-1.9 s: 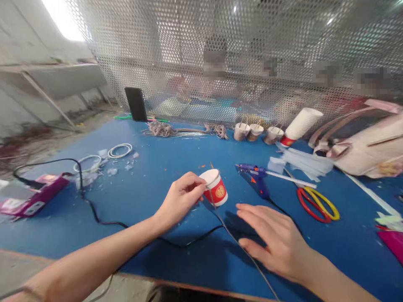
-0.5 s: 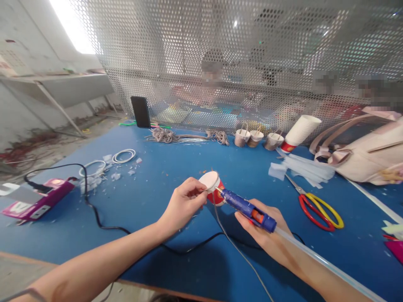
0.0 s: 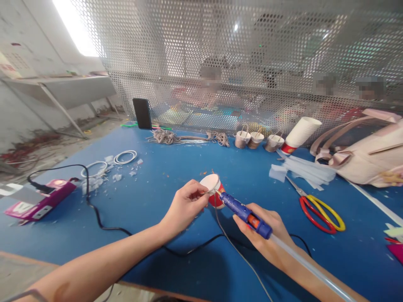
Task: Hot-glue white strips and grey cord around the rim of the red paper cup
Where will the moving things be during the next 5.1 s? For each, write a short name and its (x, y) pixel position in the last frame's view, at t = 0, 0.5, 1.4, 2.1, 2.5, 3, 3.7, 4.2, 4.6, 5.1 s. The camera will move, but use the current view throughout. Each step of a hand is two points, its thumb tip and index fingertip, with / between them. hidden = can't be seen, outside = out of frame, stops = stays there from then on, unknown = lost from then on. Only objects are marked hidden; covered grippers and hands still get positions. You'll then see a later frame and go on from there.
red and white paper cup: (213, 190) (214, 191) (218, 197) (220, 200) (220, 200) (220, 200) (219, 198) (216, 193) stops
blue hot glue gun: (245, 216) (244, 217) (252, 214) (260, 206) (262, 206) (263, 207) (254, 220) (254, 180) stops
left hand: (216, 197)/(216, 201) (217, 197)/(217, 200) (219, 197)/(217, 198) (220, 198)/(218, 199) (219, 199)/(219, 202) (219, 198)/(218, 202) (222, 198)/(221, 201) (217, 194)/(216, 194) (217, 195)/(217, 192) (219, 200)/(221, 198)
right hand: (245, 218)/(249, 222) (247, 220)/(248, 223) (248, 215)/(256, 224) (252, 209)/(259, 219) (254, 209)/(260, 219) (254, 212)/(261, 221) (248, 222)/(257, 234) (253, 180)/(253, 185) (272, 201)/(282, 206) (230, 196)/(231, 203)

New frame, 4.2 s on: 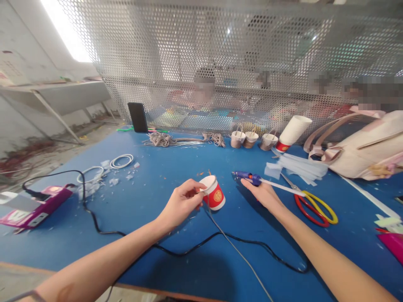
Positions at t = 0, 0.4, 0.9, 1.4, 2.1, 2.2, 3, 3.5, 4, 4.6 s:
red and white paper cup: (213, 193) (212, 192) (211, 192) (213, 200) (216, 205) (216, 205) (217, 206) (216, 207) (216, 207) (215, 210)
left hand: (213, 194)/(213, 194) (213, 195)/(213, 192) (216, 200)/(218, 198) (210, 204)/(219, 201) (212, 207)/(219, 203) (214, 209)/(219, 204) (218, 206)/(218, 208) (218, 206)/(219, 210) (217, 206)/(216, 213) (215, 206)/(208, 218)
right hand: (249, 179)/(250, 184) (267, 199)/(278, 203) (226, 196)/(227, 203) (231, 199)/(230, 208) (235, 208)/(231, 213) (234, 207)/(232, 213) (232, 203)/(233, 207) (229, 203)/(233, 208) (230, 202)/(230, 207) (231, 203)/(224, 198)

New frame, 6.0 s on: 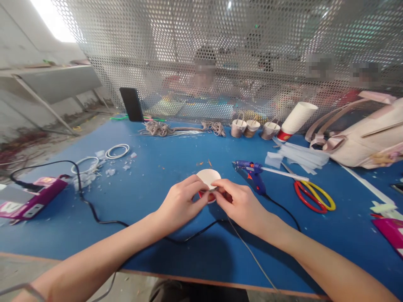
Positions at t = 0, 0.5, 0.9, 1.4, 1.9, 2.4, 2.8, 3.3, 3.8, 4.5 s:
red and white paper cup: (209, 185) (208, 199) (209, 199) (210, 181) (209, 177) (211, 177) (209, 178) (209, 180) (209, 181) (212, 185)
blue hot glue gun: (252, 171) (252, 171) (252, 171) (252, 171) (252, 171) (254, 170) (245, 198) (240, 202) (242, 202) (246, 198)
grey cord: (239, 236) (240, 235) (240, 235) (210, 199) (224, 223) stops
left hand: (215, 192)/(218, 195) (207, 191)/(211, 196) (213, 192)/(215, 196) (209, 182)/(209, 186) (210, 182)/(209, 185) (212, 180)/(210, 183) (214, 183)/(211, 187) (213, 185)/(212, 189) stops
right hand: (222, 195)/(216, 190) (226, 192)/(224, 197) (226, 192)/(225, 197) (223, 232)/(218, 222) (263, 181)/(270, 182) (254, 179)/(249, 183) (242, 203)/(249, 210) (240, 205)/(243, 209) (241, 206)/(244, 209) (243, 204)/(254, 213)

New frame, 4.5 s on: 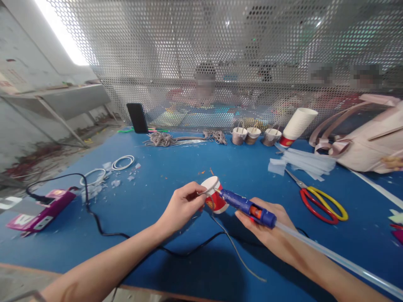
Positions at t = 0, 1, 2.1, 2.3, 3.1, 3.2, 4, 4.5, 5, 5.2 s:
red and white paper cup: (215, 195) (216, 196) (216, 196) (215, 195) (212, 189) (213, 190) (210, 193) (213, 203) stops
blue hot glue gun: (247, 208) (252, 209) (258, 197) (267, 183) (250, 179) stops
grey cord: (229, 236) (229, 236) (228, 235) (228, 234) (228, 234) (228, 234) (234, 234) (245, 236) stops
right hand: (246, 214)/(259, 223) (248, 212)/(265, 223) (251, 204)/(259, 214) (262, 187)/(265, 204) (256, 202)/(258, 205) (237, 203)/(238, 206) (226, 202)/(225, 200) (228, 196)/(227, 200) (229, 197)/(228, 201) (229, 195)/(230, 197)

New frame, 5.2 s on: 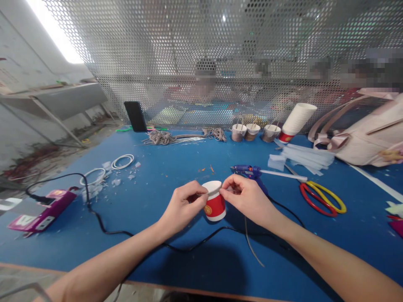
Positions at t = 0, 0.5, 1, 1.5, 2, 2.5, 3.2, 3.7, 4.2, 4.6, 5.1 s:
red and white paper cup: (213, 201) (210, 188) (208, 188) (211, 194) (211, 189) (212, 184) (209, 182) (209, 181) (210, 181) (212, 183) (212, 186)
blue hot glue gun: (251, 173) (251, 173) (251, 173) (251, 173) (251, 173) (251, 173) (253, 183) (242, 206) (238, 211) (239, 213) (243, 211)
grey cord: (246, 228) (246, 229) (245, 231) (244, 230) (245, 238) (233, 220) (229, 215) (228, 219) (239, 234) (241, 235) (232, 224)
left hand: (213, 196)/(216, 204) (206, 191)/(216, 191) (214, 194)/(218, 197) (213, 196)/(217, 197) (212, 193)/(211, 195) (212, 189)/(210, 189) (211, 186)/(207, 187) (215, 189)/(211, 190) (217, 189)/(212, 192) stops
right hand: (229, 192)/(230, 193) (227, 193)/(224, 194) (224, 195)/(220, 191) (227, 192)/(227, 197) (227, 204)/(224, 206) (266, 185)/(279, 194) (249, 191)/(250, 194) (241, 211)/(245, 215) (241, 215)/(242, 217) (242, 217)/(242, 216) (244, 214)/(245, 216)

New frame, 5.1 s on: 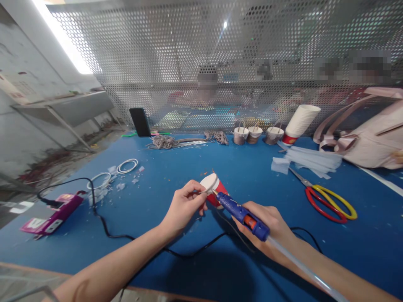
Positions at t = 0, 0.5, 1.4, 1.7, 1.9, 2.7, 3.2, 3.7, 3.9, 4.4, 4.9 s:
blue hot glue gun: (242, 216) (245, 213) (248, 212) (252, 204) (250, 208) (254, 202) (244, 213) (249, 207) (255, 198) (253, 201) (256, 197)
right hand: (246, 220)/(247, 221) (248, 217)/(249, 219) (248, 215)/(257, 225) (250, 208)/(266, 220) (249, 212)/(264, 224) (251, 207)/(263, 219) (244, 218)/(257, 229) (248, 210)/(262, 222) (252, 204)/(260, 213) (250, 207)/(265, 217) (253, 205)/(266, 216)

